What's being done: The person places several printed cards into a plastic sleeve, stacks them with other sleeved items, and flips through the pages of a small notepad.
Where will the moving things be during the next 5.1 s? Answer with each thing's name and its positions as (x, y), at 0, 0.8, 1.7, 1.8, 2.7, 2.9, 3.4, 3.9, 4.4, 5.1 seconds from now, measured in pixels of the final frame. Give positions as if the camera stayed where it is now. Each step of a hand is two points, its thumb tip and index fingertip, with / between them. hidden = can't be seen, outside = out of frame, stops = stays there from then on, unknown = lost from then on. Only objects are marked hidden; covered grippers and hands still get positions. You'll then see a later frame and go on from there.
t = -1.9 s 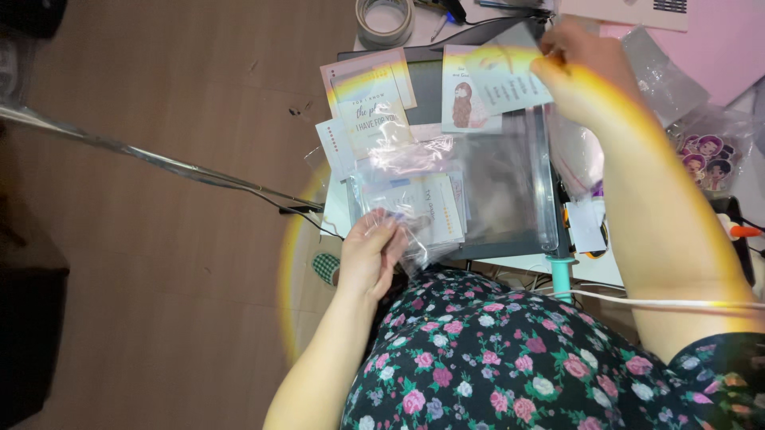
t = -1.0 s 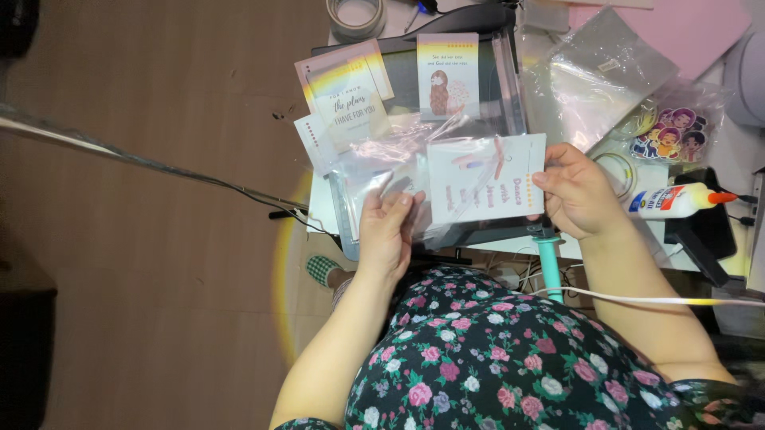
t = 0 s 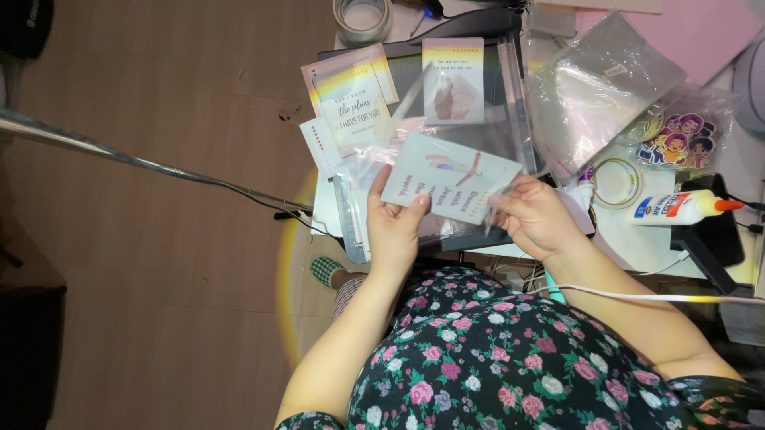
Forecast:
white 'Dance with Jesus' card: (452, 179) (461, 167) (439, 173) (429, 175) (392, 201) (399, 194) stops
clear plastic sleeve: (436, 165) (448, 163) (450, 175) (445, 180) (427, 183) (426, 182) (438, 176) stops
left hand: (424, 197)/(387, 170) (445, 205)/(425, 182) (435, 203)/(414, 187) (424, 203)/(405, 192) (407, 263)/(398, 254) (412, 270)/(408, 229) (401, 242)/(408, 233) (410, 237)/(414, 230) (414, 243)/(417, 233) (416, 181)/(435, 181)
right hand: (487, 195)/(494, 187) (495, 198)/(492, 187) (477, 211)/(472, 201) (474, 209)/(467, 201) (502, 165)/(507, 134) (496, 164)/(511, 126) (479, 100)/(478, 78) (524, 136)/(533, 130) (527, 127)/(530, 117) (439, 244)/(435, 247)

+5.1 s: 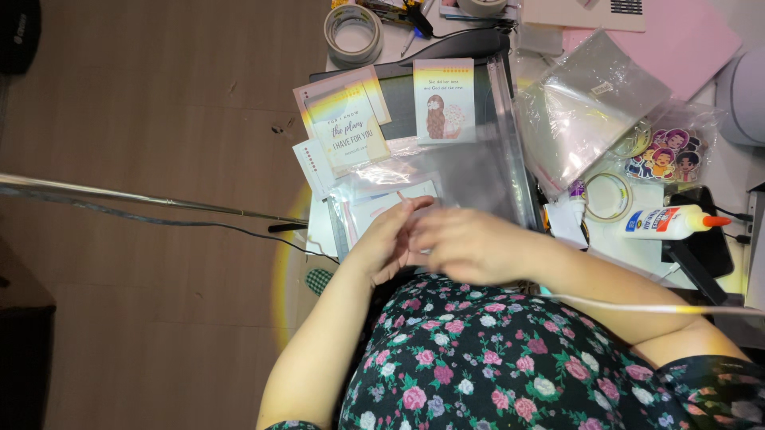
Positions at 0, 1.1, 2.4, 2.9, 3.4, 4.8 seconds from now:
white card with long-haired girl: (443, 100) (440, 106) (433, 89) (437, 198) (444, 208) (434, 240)
beige illustrated card: hidden hidden hidden (420, 203) (412, 210) (389, 208)
pale pink floral card: hidden hidden hidden hidden (389, 199) (371, 198)
clear plastic sleeve: (418, 233) (348, 188) (360, 183) (354, 169) stops
left hand: (410, 202)/(429, 200) (381, 243)/(362, 226) (384, 244)/(371, 241) (413, 217)/(405, 185) (410, 210)/(408, 193) (357, 202)/(359, 200)
right hand: (435, 266)/(431, 270) (441, 107)/(453, 73) (467, 81)/(471, 74) (457, 138)/(466, 106) (458, 162)/(462, 135) (439, 202)/(438, 194)

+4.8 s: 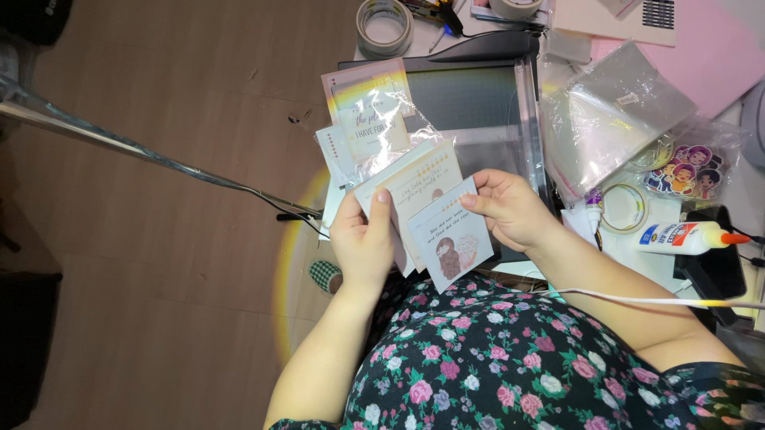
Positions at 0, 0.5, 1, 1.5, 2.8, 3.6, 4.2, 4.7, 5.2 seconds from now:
white card with long-haired girl: (451, 235) (469, 233) (492, 106) (494, 95) (521, 199) (482, 211) (486, 197) (455, 192) (466, 187)
beige illustrated card: (424, 191) (439, 190) (501, 50) (489, 81) stops
pale pink floral card: (398, 185) (413, 180) (469, 49) (462, 65) stops
clear plastic sleeve: (392, 137) (392, 137) (392, 137) (392, 137) (458, 240) (456, 246) (461, 225) (475, 217) (468, 195)
left hand: (381, 190)/(383, 188) (390, 180)/(396, 178) (419, 241)/(402, 211) (416, 262)/(427, 246) (446, 238)/(457, 227) (481, 246)/(493, 235) (435, 205)/(386, 183) (461, 214)/(428, 183) (450, 217)/(433, 195)
right hand: (459, 198)/(459, 190) (470, 197)/(471, 191) (522, 73)/(532, 70) (529, 77)/(536, 64) (566, 197)/(564, 184) (513, 226)/(509, 206) (504, 221)/(501, 206) (501, 231)/(499, 224) (510, 215)/(515, 217)

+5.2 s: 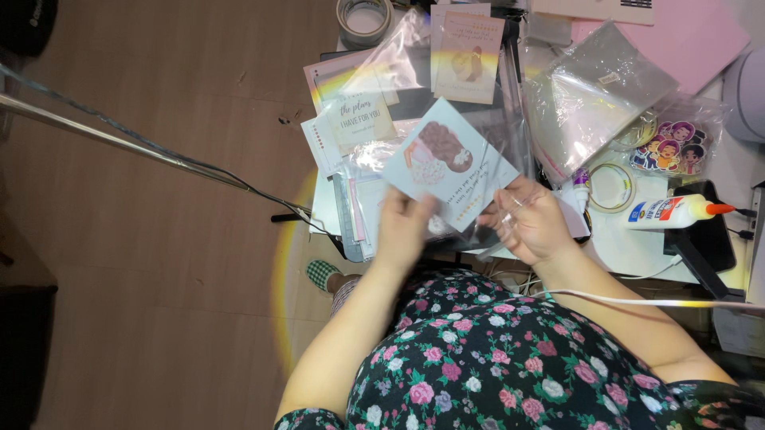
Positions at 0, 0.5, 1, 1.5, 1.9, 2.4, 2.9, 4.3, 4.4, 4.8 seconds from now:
white card with long-haired girl: (449, 165) (439, 172) (441, 173) (434, 172) (427, 177) (373, 190) (389, 201) stops
clear plastic sleeve: (430, 137) (417, 164) (435, 162) (438, 163) (439, 168) (425, 172) (431, 184) (432, 178) stops
left hand: (434, 196)/(418, 176) (404, 181)/(363, 154) (436, 193)/(413, 175) (450, 205)/(434, 186) (462, 214)/(454, 199) (411, 201)/(405, 194) (426, 258)/(423, 226) (434, 240)/(439, 224) (434, 235)/(437, 217) (420, 184)/(429, 177)
right hand: (495, 191)/(500, 192) (487, 199)/(492, 196) (504, 195)/(504, 186) (486, 206)/(485, 206) (480, 201)/(479, 203) (503, 177)/(528, 127) (495, 174)/(505, 125) (527, 116)/(546, 97) (525, 115)/(534, 106) (423, 259)/(424, 263)

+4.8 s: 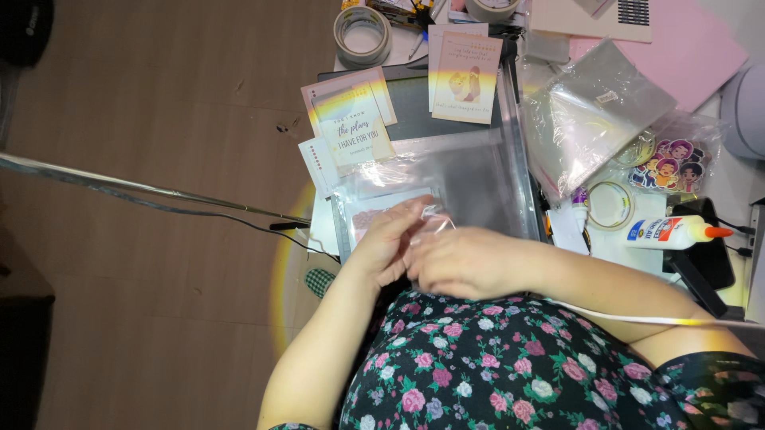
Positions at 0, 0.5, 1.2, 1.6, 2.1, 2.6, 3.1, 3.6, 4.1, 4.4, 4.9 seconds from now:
beige illustrated card: (465, 78) (461, 78) (455, 77) (469, 71) (548, 97) (590, 139) (484, 173) (423, 193) (419, 207) (407, 192) (428, 180)
clear plastic sleeve: (428, 227) (379, 201) (378, 180) (383, 171) (387, 178) (408, 185) (403, 193) (417, 194) (419, 200) (413, 190) (430, 175)
left hand: (420, 207)/(428, 198) (367, 209)/(358, 198) (417, 240)/(393, 216) (426, 263)/(438, 250) (424, 244)/(435, 240) (392, 194)/(373, 160) (411, 214)/(402, 189) (460, 246)/(466, 240) (379, 203)/(348, 201) (425, 204)/(386, 185) (395, 189)/(356, 168)
right hand: (422, 290)/(424, 293) (457, 107)/(457, 95) (467, 80)/(471, 31) (514, 50)/(512, 40) (594, 105)/(619, 51) (635, 124)/(634, 111) (541, 172)/(541, 158) (473, 208)/(477, 188) (461, 224)/(460, 196) (456, 210)/(457, 202) (479, 191)/(488, 183)

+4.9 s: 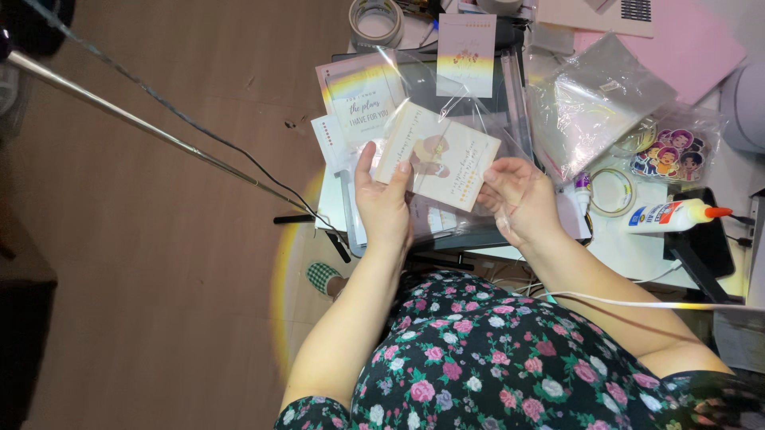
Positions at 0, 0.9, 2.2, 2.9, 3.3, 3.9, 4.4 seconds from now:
beige illustrated card: (438, 155) (409, 152) (362, 162) (399, 185) stops
clear plastic sleeve: (440, 149) (425, 142) (397, 158) (426, 169) (435, 155) stops
left hand: (405, 164)/(368, 146) (405, 163)/(400, 144) (383, 179)/(381, 166) (375, 233)/(360, 211) (426, 245)/(416, 207) (418, 252)/(419, 202) (426, 240)/(420, 202)
right hand: (485, 171)/(494, 165) (474, 210)/(466, 182) (575, 146)/(500, 168) (492, 153)/(526, 109) (418, 244)/(415, 217) (538, 137)/(536, 131) (534, 138)/(535, 132)

